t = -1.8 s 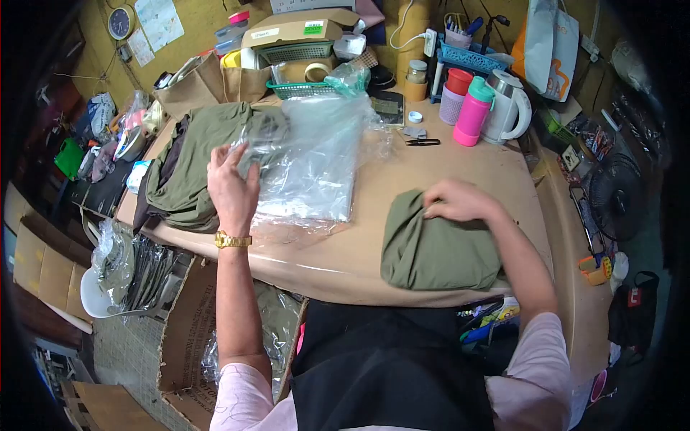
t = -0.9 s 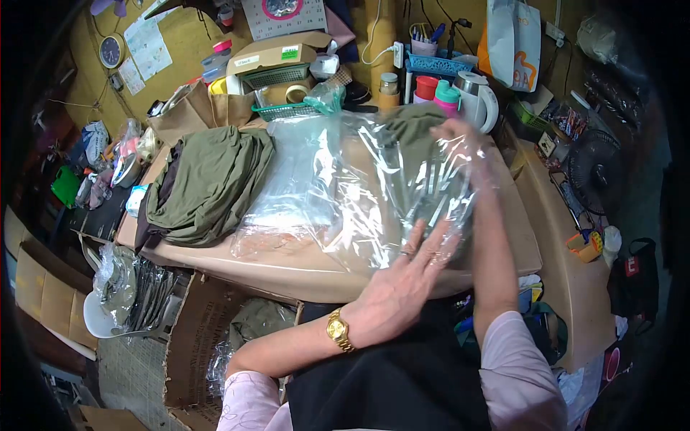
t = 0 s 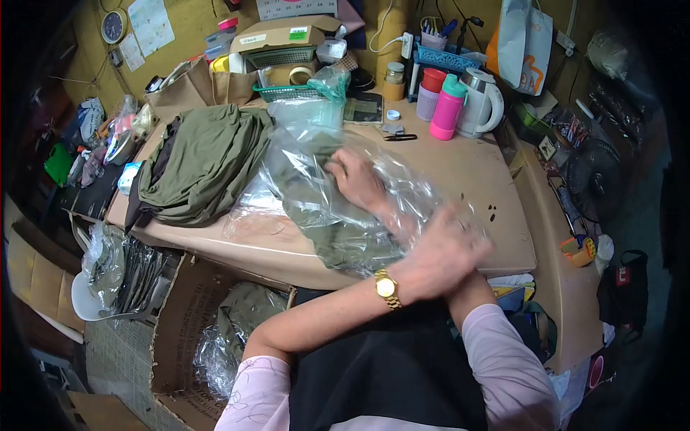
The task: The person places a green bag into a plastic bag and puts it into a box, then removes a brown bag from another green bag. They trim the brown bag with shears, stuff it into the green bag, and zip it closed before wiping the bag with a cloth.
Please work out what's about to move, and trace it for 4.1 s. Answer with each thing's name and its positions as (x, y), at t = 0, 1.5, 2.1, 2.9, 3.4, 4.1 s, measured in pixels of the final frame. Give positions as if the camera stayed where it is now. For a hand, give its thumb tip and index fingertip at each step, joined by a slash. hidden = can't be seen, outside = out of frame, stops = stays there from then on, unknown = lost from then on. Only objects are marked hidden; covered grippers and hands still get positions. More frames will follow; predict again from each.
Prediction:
olive green fabric shoulder bag: (334, 210) (421, 214) (396, 221) (429, 234) (435, 218) (430, 215)
clear plastic bag: (372, 205) (441, 231) (430, 238) (445, 240) (439, 227) (439, 223)
left hand: (467, 253)/(491, 235) (460, 258)/(457, 239) (508, 212)/(508, 210) (359, 243)/(346, 234) (408, 281)/(407, 296) (392, 295)/(384, 259)
right hand: (331, 162)/(340, 151) (383, 223)/(392, 190) (362, 239)/(361, 204) (419, 192)/(432, 164) (393, 232)/(382, 204) (380, 186)/(386, 173)

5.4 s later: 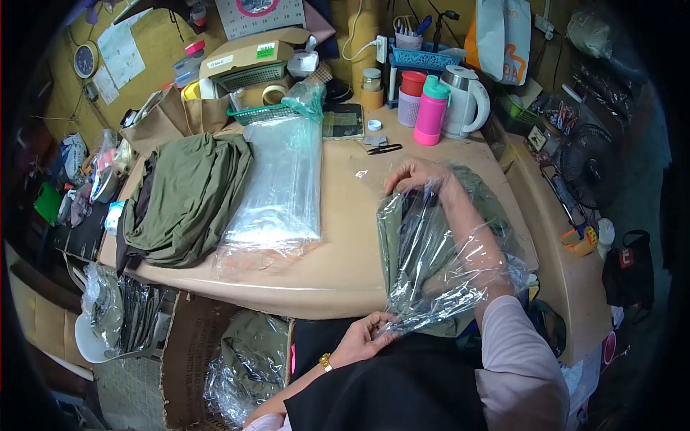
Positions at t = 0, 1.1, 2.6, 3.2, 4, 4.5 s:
olive green fabric shoulder bag: (437, 239) (397, 248) (394, 238) (442, 224) (409, 244) (404, 239)
clear plastic bag: (444, 246) (411, 259) (411, 250) (448, 238) (429, 261) (424, 254)
left hand: (394, 333)/(395, 319) (322, 248)/(302, 229) (320, 251)/(312, 239) (377, 277)/(337, 246) (385, 250)/(379, 216) (344, 228)/(324, 216)
right hand: (396, 193)/(385, 190) (403, 194)/(419, 170) (350, 250)/(341, 217) (382, 195)/(387, 169) (394, 208)/(400, 179) (422, 264)/(426, 230)

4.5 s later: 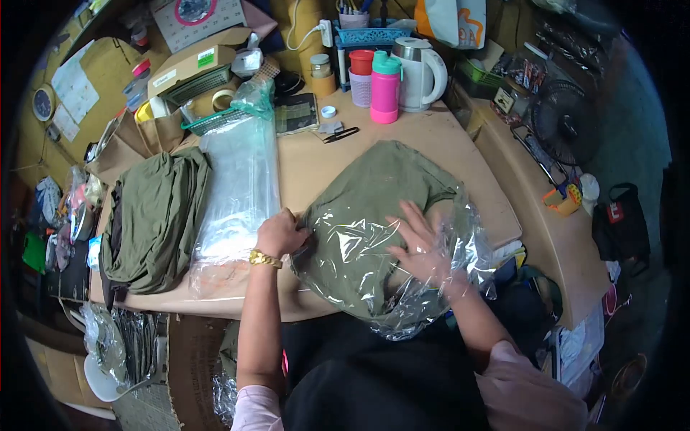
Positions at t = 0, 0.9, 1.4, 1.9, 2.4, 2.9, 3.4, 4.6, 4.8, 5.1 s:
olive green fabric shoulder bag: (372, 226) (292, 264) (289, 215) (284, 238) (278, 245) (278, 245) (278, 245) (298, 252) (293, 251) (301, 243)
clear plastic bag: (394, 239) (323, 260) (316, 210) (303, 235) (324, 231) (322, 229) (329, 232) (328, 239) (326, 235) (333, 233)
left hand: (307, 225)/(286, 215) (267, 330)/(269, 324) (243, 275)/(240, 278) (273, 297)/(277, 295) (203, 298)/(182, 286) (422, 199)/(390, 161) (412, 187)/(406, 193) (274, 211)/(254, 188) (259, 199)/(244, 176) (271, 161)/(268, 170)
right hand: (391, 251)/(390, 215) (397, 313)/(386, 291) (445, 156)/(444, 157) (369, 184)/(356, 160) (458, 190)/(457, 189) (403, 183)/(400, 179) (440, 189)/(442, 188) (354, 196)/(359, 203) (362, 162)/(345, 177) (383, 153)/(367, 168)

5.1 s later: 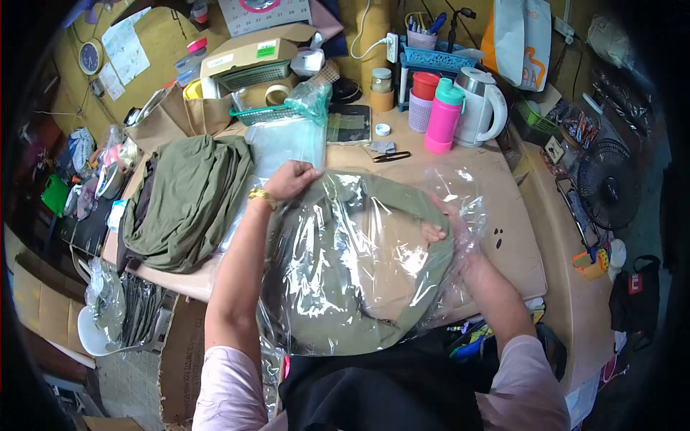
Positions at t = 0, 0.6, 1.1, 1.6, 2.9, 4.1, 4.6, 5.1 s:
olive green fabric shoulder bag: (334, 264) (340, 274) (338, 276) (339, 274) (152, 295) (277, 280) (260, 304) (274, 323)
clear plastic bag: (367, 259) (380, 263) (383, 265) (394, 265) (247, 163) (315, 254) (294, 264) (306, 256)
left hand: (318, 172)/(313, 180) (334, 198)/(323, 170) (337, 243)/(324, 210) (337, 242)/(325, 210) (251, 291)/(272, 263) (233, 194)/(232, 194) (140, 173)/(151, 175) (125, 123)/(143, 127)
right hand: (434, 188)/(416, 201) (470, 198)/(431, 209) (502, 270)/(501, 263) (562, 248)/(565, 241) unknown

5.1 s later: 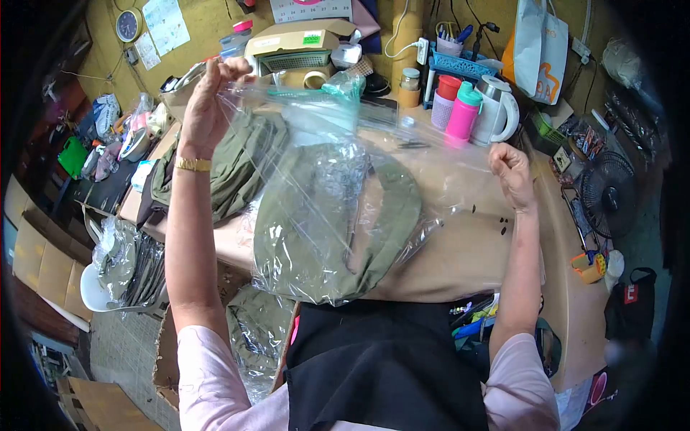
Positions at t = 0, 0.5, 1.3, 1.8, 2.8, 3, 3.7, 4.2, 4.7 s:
clear plastic bag: (350, 189) (358, 228) (359, 231) (356, 233) (346, 229) stops
left hand: (216, 62)/(230, 69) (417, 187)/(420, 126) (383, 236)/(404, 223) (397, 218)/(402, 211) (400, 231)/(390, 202) (400, 229)/(399, 218) (402, 232)/(400, 226) (399, 236)/(398, 226) (405, 238)/(411, 225)
right hand: (490, 157)/(495, 168) (407, 171)/(406, 167) (415, 174)/(416, 176) (405, 181)/(396, 185) (409, 207)/(398, 206) (407, 213)/(400, 212) (405, 224)/(410, 226) (412, 228)/(414, 225) (413, 228)/(410, 233)

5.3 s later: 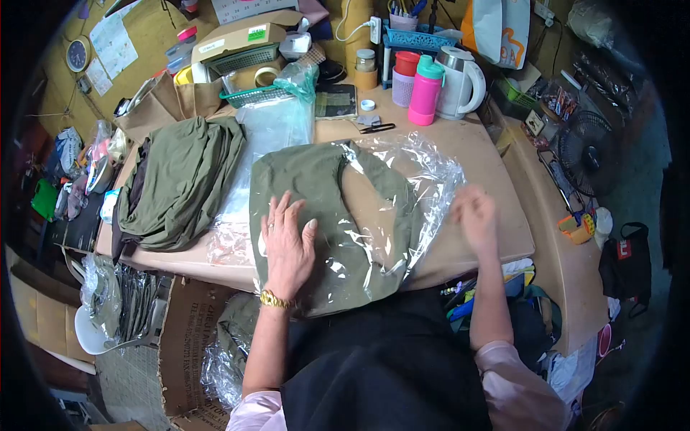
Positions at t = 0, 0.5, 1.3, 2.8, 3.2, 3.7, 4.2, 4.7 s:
olive green fabric shoulder bag: (327, 228) (330, 224) (329, 227) (388, 222) (361, 234) (371, 213) (364, 215) (371, 217)
clear plastic bag: (350, 224) (352, 222) (364, 225) (337, 221) (323, 238) (331, 220) (329, 226) (332, 230)
left hand: (311, 221)/(300, 201) (321, 232)/(302, 208) (319, 234)/(302, 208) (222, 238)/(270, 204) (241, 261)/(223, 243) (211, 192)/(196, 192) (221, 190)/(219, 198) (246, 257)/(234, 254)
right hand: (452, 197)/(451, 198) (410, 211)/(428, 201) (465, 159)/(470, 153) (220, 192)/(215, 158) (364, 220)/(372, 189) (401, 129)/(410, 120) (392, 135)/(409, 132) (412, 138)/(422, 137)

